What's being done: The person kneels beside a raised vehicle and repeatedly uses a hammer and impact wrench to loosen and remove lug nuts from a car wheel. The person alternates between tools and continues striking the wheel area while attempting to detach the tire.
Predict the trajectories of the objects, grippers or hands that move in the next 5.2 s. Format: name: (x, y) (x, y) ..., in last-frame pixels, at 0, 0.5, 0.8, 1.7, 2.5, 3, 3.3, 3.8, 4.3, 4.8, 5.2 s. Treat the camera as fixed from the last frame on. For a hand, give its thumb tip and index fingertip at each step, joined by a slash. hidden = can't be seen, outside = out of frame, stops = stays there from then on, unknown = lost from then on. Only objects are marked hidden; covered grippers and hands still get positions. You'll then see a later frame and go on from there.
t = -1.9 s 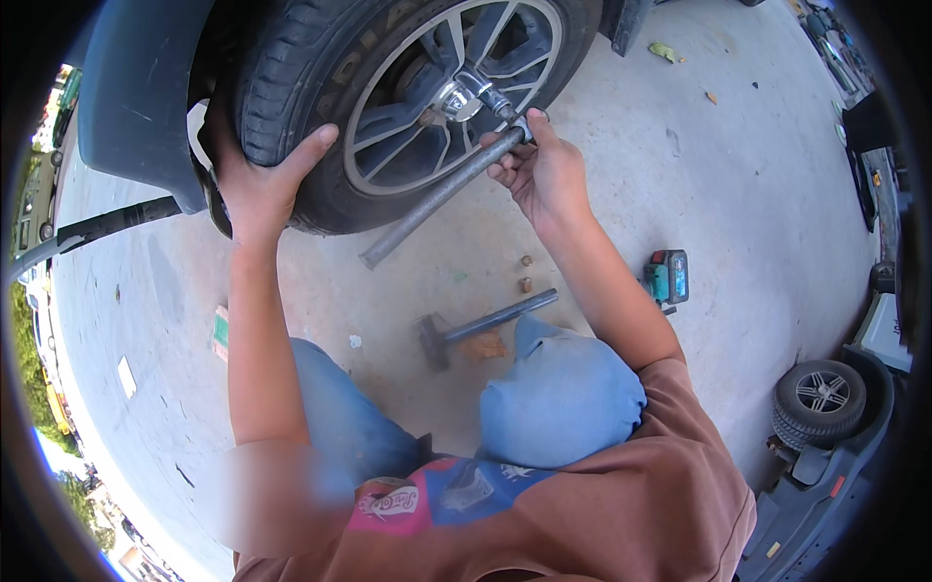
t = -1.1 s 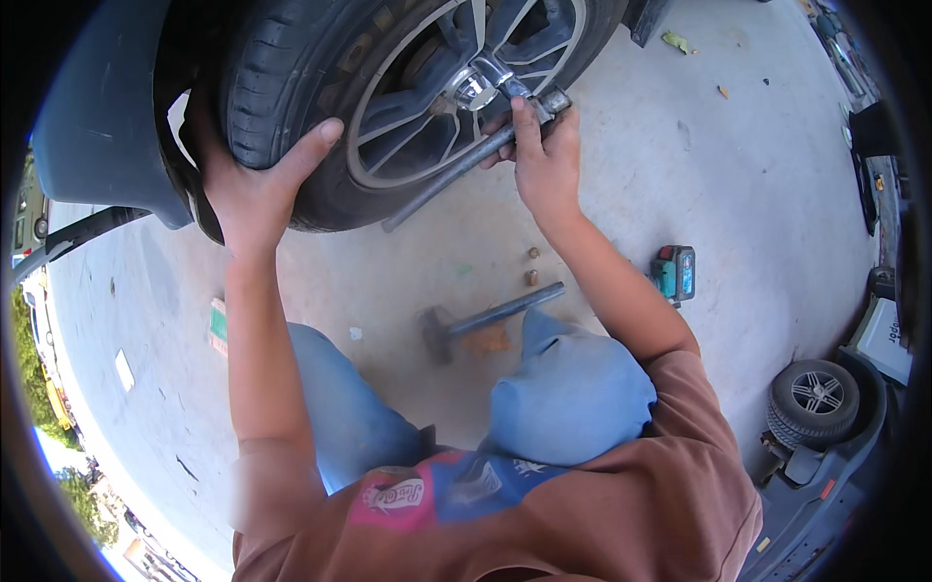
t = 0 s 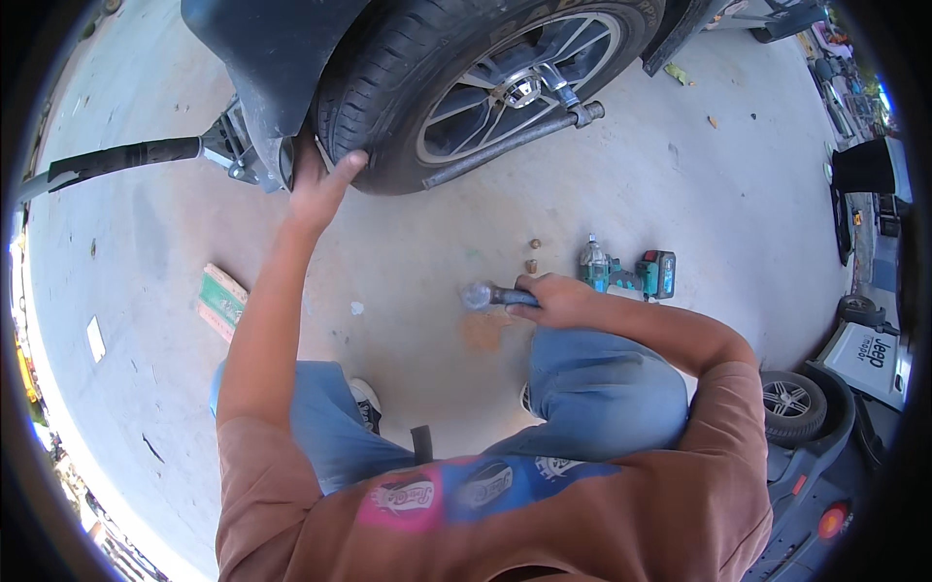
steel sledge hammer: (498, 297) (511, 202) (582, 157) (495, 183) (578, 151) (545, 159) (803, 100) (621, 116) (483, 186) (522, 220) (483, 289)
car wheel with alloy rim: (517, 89) (507, 88) (493, 84) (483, 85) (499, 83) (497, 87) (480, 81) (477, 79) (482, 80) (476, 81) (486, 77)
left hand: (366, 145)/(319, 96) (404, 131)/(358, 85) (416, 107)/(378, 71) (445, 82)/(421, 50) (453, 63)/(425, 34) (459, 71)/(432, 37) (449, 54)/(423, 25) (455, 43)/(435, 29) (471, 25)/(467, 19) (476, 23)/(482, 22) (478, 14)/(445, 7)
right hand: (517, 311)/(524, 295) (510, 222)/(523, 249) (569, 202)/(570, 231) (488, 213)/(518, 235) (582, 177)/(581, 223) (541, 188)/(563, 221) (783, 157)/(722, 169) (624, 156)/(621, 204) (488, 215)/(517, 233) (522, 234)/(542, 248) (495, 311)/(507, 299)

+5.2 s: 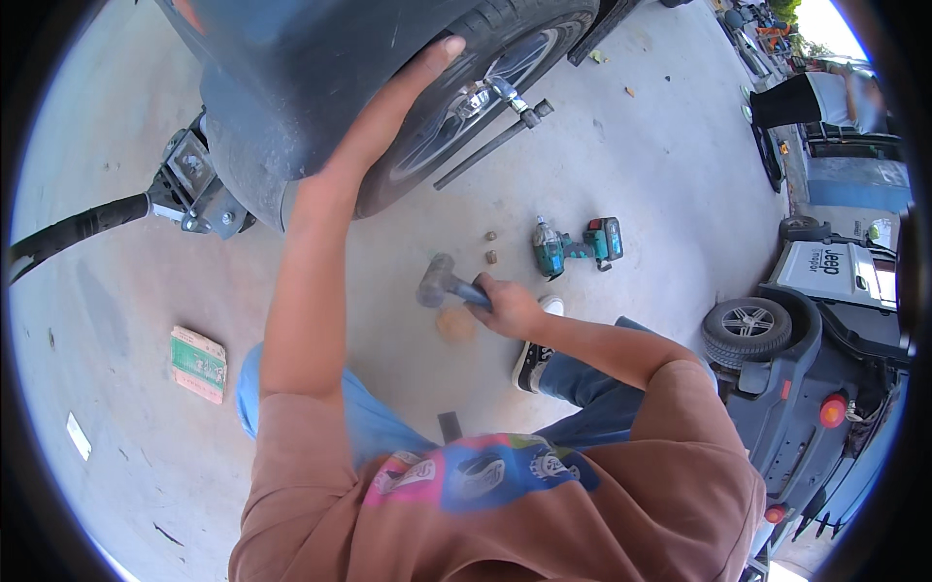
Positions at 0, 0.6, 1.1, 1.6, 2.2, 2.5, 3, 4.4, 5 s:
steel sledge hammer: (459, 288) (428, 332) stops
sliding T-bar wrench handle: (492, 145) (492, 145) (507, 127) (585, 106) (510, 130) (529, 112) (530, 144) (580, 77) (536, 113)
car wheel with alloy rim: (469, 102) (496, 98) (495, 96) (504, 95) stops
left hand: (470, 48)/(417, 34) (458, 33)/(378, 6) (410, 85)/(300, 10) (431, 65)/outside stops
right hand: (472, 306)/(480, 292) (439, 197)/(446, 184) (476, 147)/(473, 137) (564, 52)/(565, 39) (507, 145)/(493, 147) (547, 100)/(538, 103) (449, 197)/(439, 173) (549, 70)/(548, 60) (546, 106)/(531, 101)

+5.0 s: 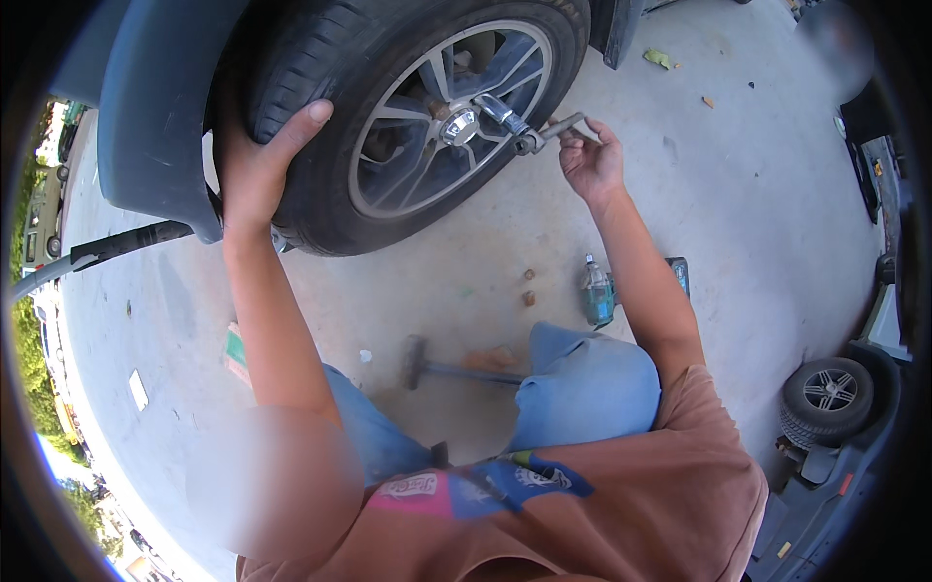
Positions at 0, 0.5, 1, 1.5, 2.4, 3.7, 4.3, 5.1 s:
sliding T-bar wrench handle: (552, 131) (494, 176) (571, 94) (520, 161) (530, 160) (509, 167) (577, 79) (519, 234)
car wheel with alloy rim: (454, 124) (457, 124) (457, 126) (458, 125) (462, 122) (449, 128) (436, 137) (426, 174)
right hand: (581, 122)/(565, 118) (449, 220)/(451, 200) (566, 86)/(554, 85) (500, 205)/(480, 182) (521, 183)/(511, 178) (495, 198)/(473, 184) (550, 84)/(556, 72) (511, 249)/(520, 242)

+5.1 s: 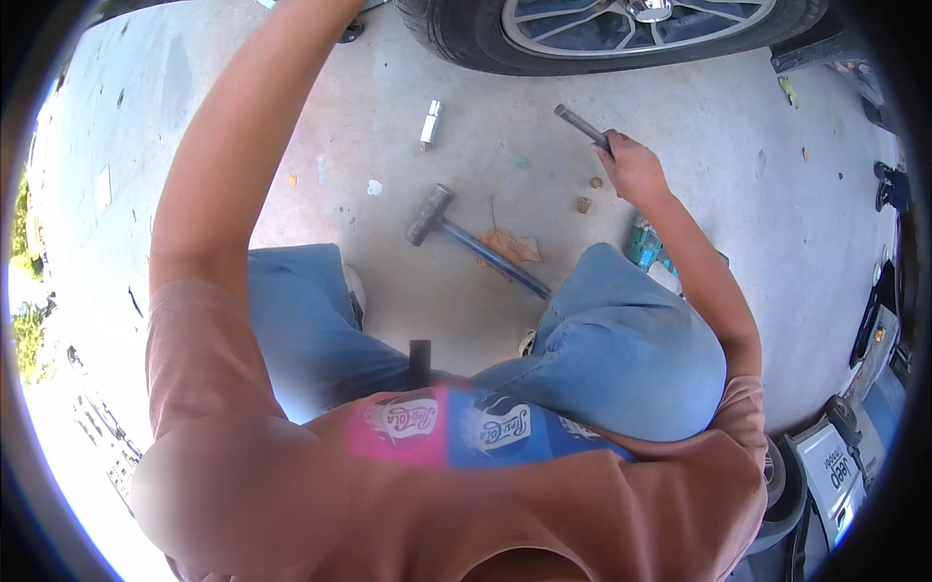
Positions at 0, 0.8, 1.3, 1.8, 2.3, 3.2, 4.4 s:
sliding T-bar wrench handle: (600, 140) (524, 176) (524, 176) (524, 176) (524, 176) (524, 176) (537, 158)
chrome deep socket: (431, 124) (394, 133) (549, 188) outside outside (700, 12) (700, 12)
car wheel with alloy rim: (641, 17) (641, 6) (652, 23) outside outside (611, 14) outside
rusty lug nut: hidden hidden hidden (540, 127) (540, 127) (472, 92) (595, 217)
right hand: (596, 149)/(606, 148) (463, 144)/(460, 135) (564, 211)/(575, 209) (666, 16)/(641, 44) (648, 2)/(659, 36) (461, 127)/(457, 116) (568, 137)/(568, 141)

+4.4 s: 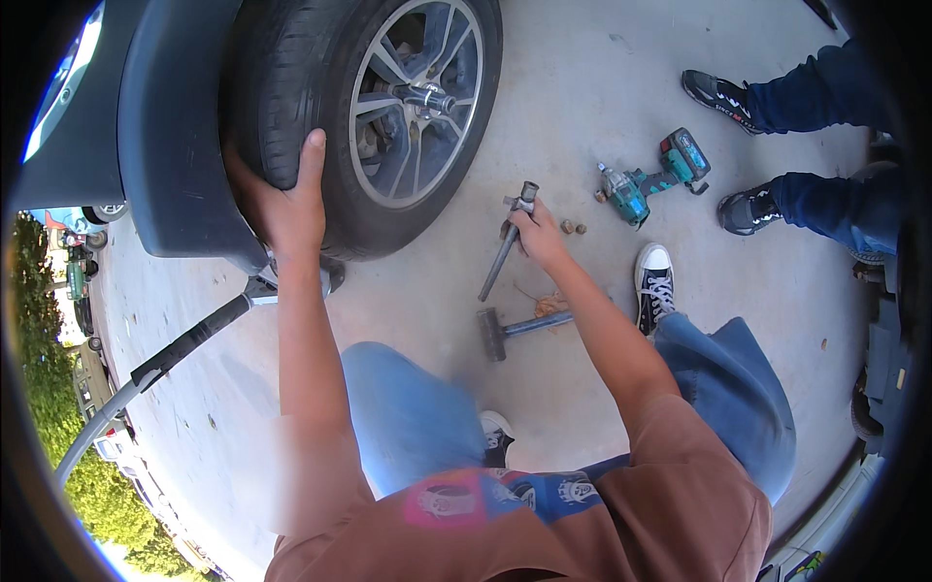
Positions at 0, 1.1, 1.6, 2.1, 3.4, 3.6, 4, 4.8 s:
steel sledge hammer: (515, 329) (515, 329) (515, 329) (515, 329) (471, 202) (495, 250) (468, 138) (402, 128)
sliding T-bar wrench handle: (508, 240) (433, 160) (449, 130) (426, 159) stops
car wheel with alloy rim: (412, 102) (418, 100) (425, 97) (429, 99) (457, 91) (456, 95) (449, 91) (449, 84)
left hand: (323, 131)/(227, 133) (334, 100)/(235, 100) (396, 131)/(313, 101) (370, 218)/(287, 223) (361, 184)/(334, 166) (357, 183)/(332, 166) (340, 164)/(323, 151) (360, 182)/(334, 170)
right hand: (507, 208)/(513, 208) (453, 102)/(448, 123) (457, 86)/(458, 107) (520, 269)/(522, 252) (462, 227)/(497, 222) (480, 262)/(513, 252) (443, 164)/(481, 162) (371, 157)/(437, 151)

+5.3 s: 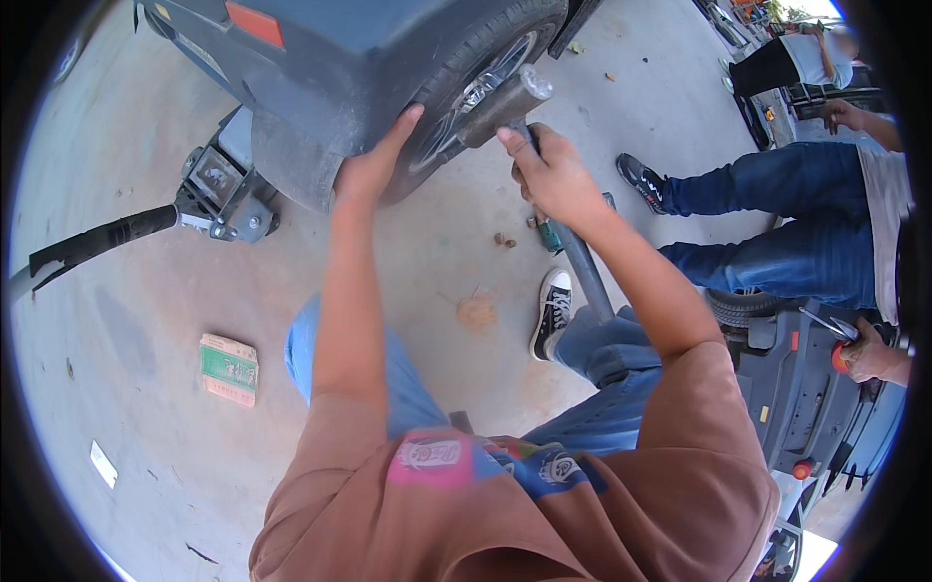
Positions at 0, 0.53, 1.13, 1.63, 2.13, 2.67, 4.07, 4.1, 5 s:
steel sledge hammer: (517, 128) (479, 141) (521, 144) (505, 141) (525, 140) (618, 100) (500, 147) (507, 153) (623, 97)
left hand: (418, 109)/(378, 91) (410, 121)/(373, 99) (415, 105)/(375, 87) (416, 108)/(374, 86) (424, 96)/(379, 79) (417, 79)/(367, 64) (458, 100)/(422, 74) (454, 100)/(419, 73) (449, 85)/(408, 66)
right hand: (505, 131)/(522, 151) (468, 152)/(493, 155) (507, 146)/(527, 160) (485, 150)/(509, 153) (513, 148)/(535, 151) (567, 95)/(578, 115) (561, 121)/(569, 124) (536, 137)/(550, 135) (570, 113)/(572, 116)

